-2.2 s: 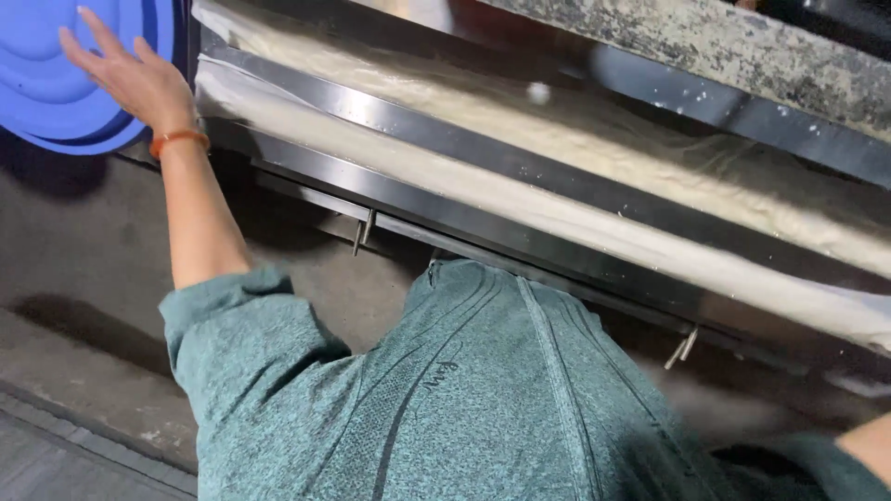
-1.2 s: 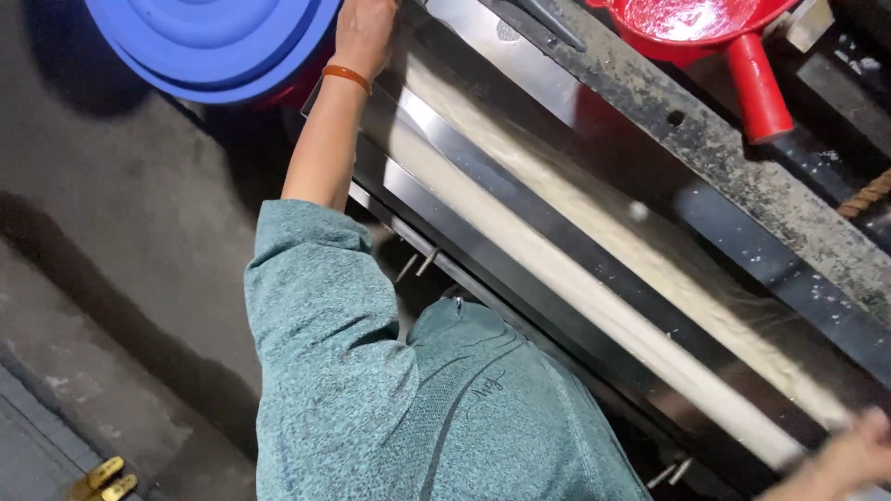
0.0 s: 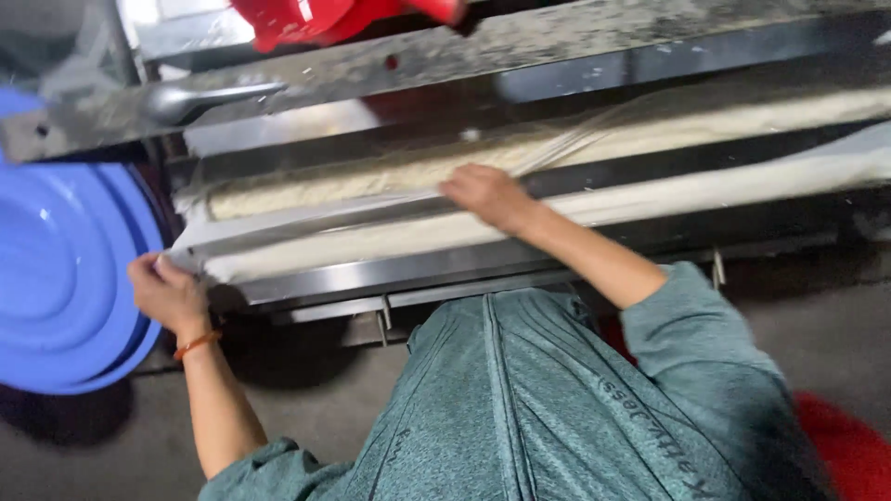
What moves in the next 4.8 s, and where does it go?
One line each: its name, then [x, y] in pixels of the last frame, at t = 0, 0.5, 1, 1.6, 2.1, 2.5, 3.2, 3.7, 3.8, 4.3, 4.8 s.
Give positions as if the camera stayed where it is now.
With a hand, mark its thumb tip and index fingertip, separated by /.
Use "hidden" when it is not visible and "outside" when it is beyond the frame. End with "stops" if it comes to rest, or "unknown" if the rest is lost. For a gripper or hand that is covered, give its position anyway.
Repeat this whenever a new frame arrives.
thin white cheesecloth: [480, 170] [510, 181] [498, 195] [505, 160] [528, 149] [536, 149] [535, 148] [544, 153] [544, 153] [539, 151] [522, 156]
left hand: [161, 262]/[159, 257] [161, 280]/[145, 273] [170, 292]/[141, 267] [170, 236]/[175, 236] [145, 183]/[148, 186] [186, 187]/[186, 198] [140, 211]/[140, 210] [258, 226]/[224, 183] [284, 202]/[283, 198] [287, 220]/[299, 212] [390, 175]/[389, 179]
right hand: [447, 191]/[440, 192] [870, 128]/[852, 127] outside [531, 162]/[520, 150] [335, 159]/[340, 149] [323, 159]/[339, 168] [293, 162]/[300, 168] [281, 193]/[284, 198] [290, 190]/[286, 194] [407, 195]/[399, 195] [486, 148]/[481, 146]

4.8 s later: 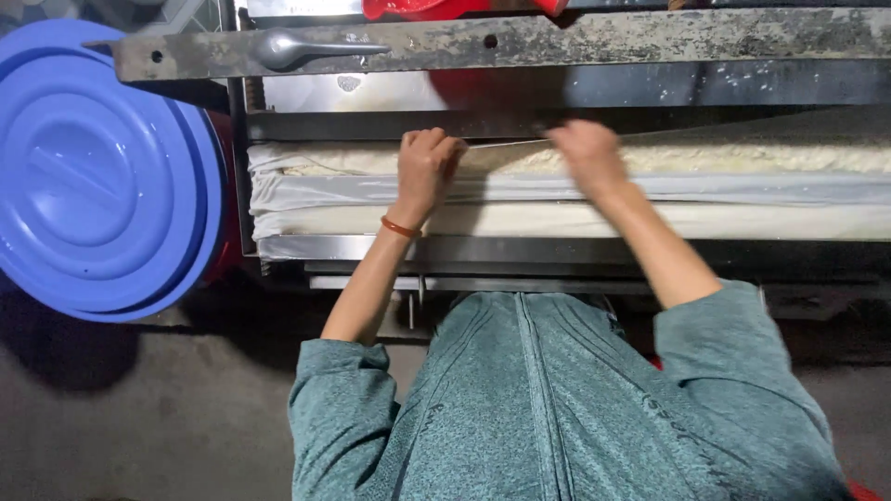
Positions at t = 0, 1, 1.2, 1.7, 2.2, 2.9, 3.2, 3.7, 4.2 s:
thin white cheesecloth: [571, 170] [571, 162] [573, 166] [558, 171] [555, 189] [530, 187] [511, 183] [532, 191] [547, 181]
left hand: [462, 149]/[460, 152] [569, 180]/[572, 180] [617, 191]/[642, 157] [686, 172]/[684, 174] [816, 127]/[814, 138] [840, 117]/[865, 93] outside [822, 126]/[807, 128] outside
right hand: [558, 138]/[553, 136] [702, 164]/[701, 168] [705, 162]/[699, 165] [828, 161]/[828, 168] outside outside outside outside outside

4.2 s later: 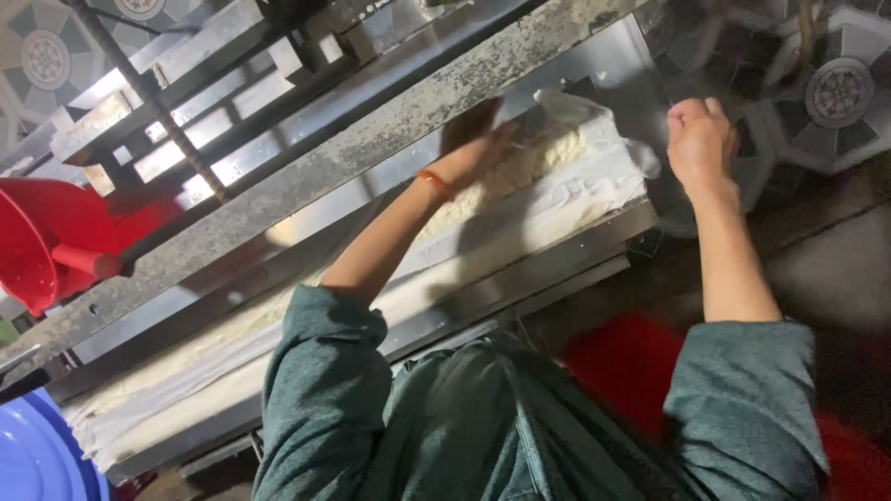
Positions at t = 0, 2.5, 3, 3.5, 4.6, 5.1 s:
thin white cheesecloth: [383, 257] [317, 284] [307, 285] [327, 279] [323, 284] [318, 284]
left hand: [512, 126]/[525, 128] [97, 398]/[89, 392] [31, 433]/[34, 421] [56, 390]/[52, 386] [81, 439]/[84, 439] [30, 464]/[32, 457]

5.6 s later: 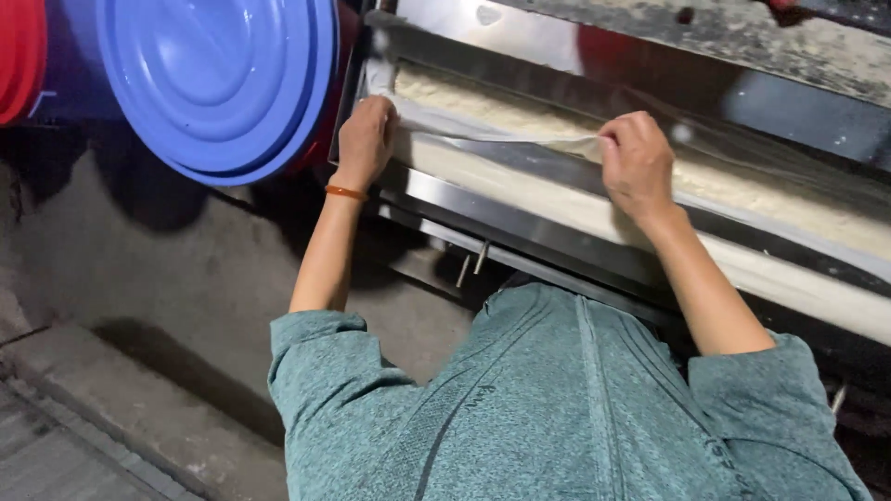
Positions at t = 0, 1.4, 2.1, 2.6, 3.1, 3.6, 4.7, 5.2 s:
thin white cheesecloth: [661, 181] [682, 199] [671, 213] [711, 192] [733, 198] [752, 221] [739, 227] [709, 211]
left hand: [391, 117]/[387, 118] [319, 105]/[323, 110] [399, 123]/[394, 95] [704, 156]/[705, 146] [748, 147]/[750, 149] [744, 162]/[745, 164] [652, 240]/[712, 233] [639, 258]/[676, 235]
right hand: [601, 136]/[603, 136] outside outside outside outside outside outside outside

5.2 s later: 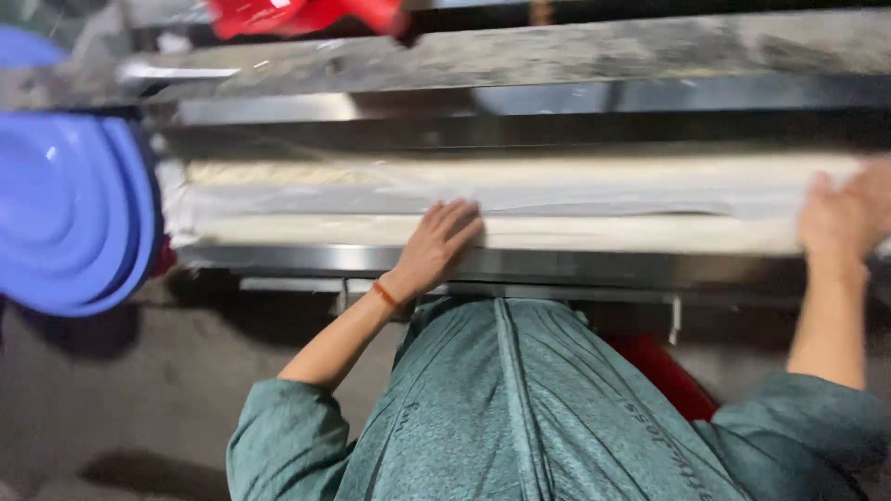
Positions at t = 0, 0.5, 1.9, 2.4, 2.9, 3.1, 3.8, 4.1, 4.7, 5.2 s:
thin white cheesecloth: [501, 184] [466, 178] [412, 177] [406, 183] [394, 179] [414, 176] [506, 198] [523, 178] [541, 178] [519, 174]
left hand: [466, 244]/[479, 215] [213, 149]/[209, 145] [154, 206]/[158, 211] [156, 194]/[148, 186] [149, 203]/[146, 205] [139, 205]/[142, 204] [111, 191]/[118, 203] [113, 142]/[117, 147] [257, 183]/[247, 169] [361, 201]/[352, 160]

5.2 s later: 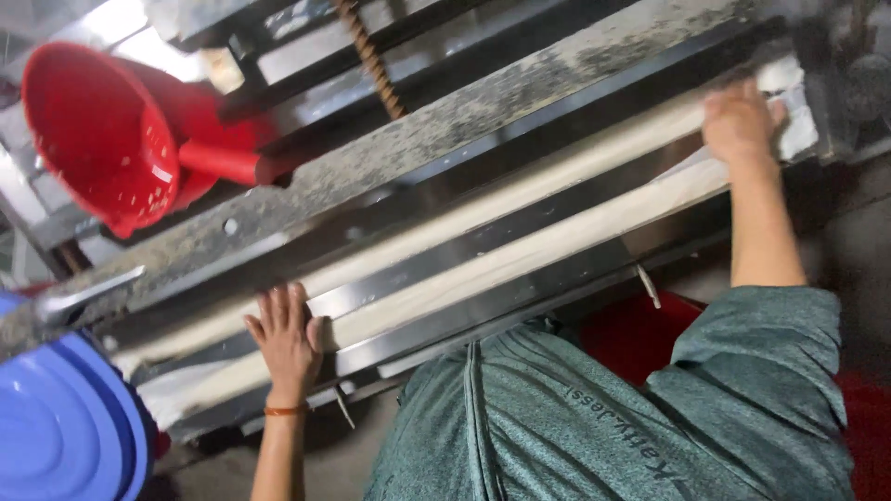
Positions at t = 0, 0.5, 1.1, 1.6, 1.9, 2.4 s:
thin white cheesecloth: [452, 223] [387, 244] [362, 271] [354, 283] [351, 284] [363, 270]
left hand: [318, 320]/[294, 288] [201, 354]/[170, 336] [145, 370]/[139, 378] [141, 372]/[128, 367] [127, 381]/[131, 383] [158, 369]/[140, 363]
right hand: [720, 113]/[718, 114] [527, 195]/[514, 181] [213, 355]/[185, 364] [213, 380]/[181, 364] [214, 379]/[181, 364] [220, 371]/[189, 358]

